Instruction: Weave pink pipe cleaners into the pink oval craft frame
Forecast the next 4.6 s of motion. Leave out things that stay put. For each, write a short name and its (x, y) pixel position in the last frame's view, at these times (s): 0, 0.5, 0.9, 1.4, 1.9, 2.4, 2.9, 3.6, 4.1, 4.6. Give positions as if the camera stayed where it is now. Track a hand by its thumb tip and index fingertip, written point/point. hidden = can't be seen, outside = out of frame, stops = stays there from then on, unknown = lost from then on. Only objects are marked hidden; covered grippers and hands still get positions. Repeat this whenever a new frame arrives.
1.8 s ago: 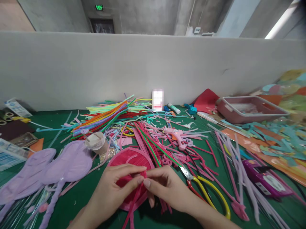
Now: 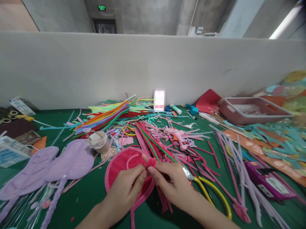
hot pink pipe cleaner (wide coil): (151, 163) (146, 175) (149, 191) (154, 161) (147, 176) (140, 201) (146, 190) (152, 174) (143, 177) (135, 170)
left hand: (147, 172)/(145, 188) (132, 174)/(139, 173) (145, 181)/(146, 195) (144, 176)/(144, 187) (134, 180)/(140, 180) (134, 179)/(132, 193) (148, 174)/(140, 185) (145, 178)/(144, 178) (150, 183)/(153, 174) (142, 172)/(143, 165)
right hand: (149, 169)/(154, 186) (148, 183)/(157, 195) (148, 201)/(159, 225) (157, 168)/(154, 175) (153, 182)/(152, 190) (148, 207)/(142, 213) (153, 192)/(135, 189) (157, 179)/(146, 180) (150, 188)/(160, 201) (152, 174)/(143, 174)

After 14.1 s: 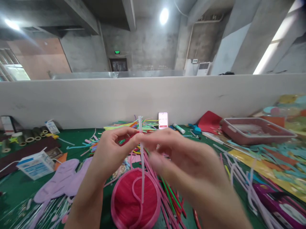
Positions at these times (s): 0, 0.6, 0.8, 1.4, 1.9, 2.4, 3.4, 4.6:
hot pink pipe cleaner (narrow coil): (130, 135) (137, 127) (139, 127) (132, 138) (142, 133) (148, 131) (80, 192) (87, 166)
translucent hot glue stick: (142, 158) (145, 141) (143, 139) (142, 126) (145, 130) (152, 149) (136, 128) (144, 159)
left hand: (143, 135)/(144, 136) (144, 128)/(143, 128) (143, 128)/(140, 129) (141, 132)/(141, 133) (150, 136)/(147, 135) (147, 140)/(147, 142) (143, 135)/(142, 137) (142, 145)/(138, 150)
right hand: (147, 153)/(141, 142) (143, 129)/(143, 127) (143, 128)/(145, 128) (143, 129)/(141, 128) (143, 126)/(145, 130) (144, 133)/(145, 139) (140, 130)/(140, 138) (174, 129)/(166, 128)

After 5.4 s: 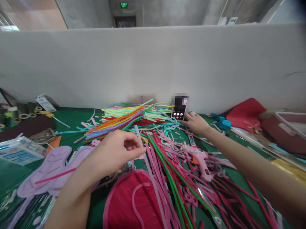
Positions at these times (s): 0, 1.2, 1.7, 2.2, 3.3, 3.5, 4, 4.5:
hot pink pipe cleaner (narrow coil): (57, 176) (43, 197) (136, 153) (144, 139) (153, 190) (162, 203) (176, 140) (159, 157)
translucent hot glue stick: (148, 167) (150, 169) (150, 176) (136, 131) hidden hidden (182, 138) (278, 202)
left hand: (146, 149)/(142, 155) (152, 150)/(146, 157) (149, 147)/(146, 152) (147, 139)/(147, 145) (150, 179)/(148, 183) (160, 179)/(156, 185) (172, 155)/(164, 156) (141, 165)/(148, 163)
right hand: (187, 122)/(176, 120) (183, 121)/(177, 120) (135, 146)/(139, 147) (145, 143)/(142, 144) (159, 192)/(154, 200) (170, 221)/(165, 227) (190, 145)/(181, 140) (178, 157)/(165, 154)

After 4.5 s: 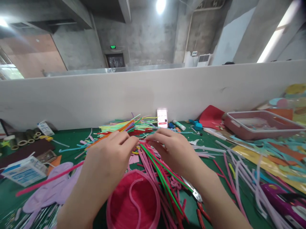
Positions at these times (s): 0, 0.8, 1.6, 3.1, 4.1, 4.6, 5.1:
hot pink pipe cleaner (narrow coil): (141, 142) (146, 136) (141, 152) (144, 136) (143, 153) (147, 139) (146, 134)
translucent hot glue stick: (191, 150) (140, 136) (190, 141) (194, 140) (134, 157) (138, 139) (158, 132)
left hand: (131, 146)/(135, 147) (143, 142)/(142, 155) (132, 150)/(132, 159) (138, 143)/(136, 148) (142, 145)/(140, 154) (141, 142)/(148, 152) (145, 139)/(149, 157)
right hand: (150, 141)/(145, 142) (150, 136)/(144, 132) (151, 148)/(143, 153) (151, 136)/(146, 136) (152, 155)/(146, 154) (160, 138)/(155, 135) (161, 133)/(155, 132)

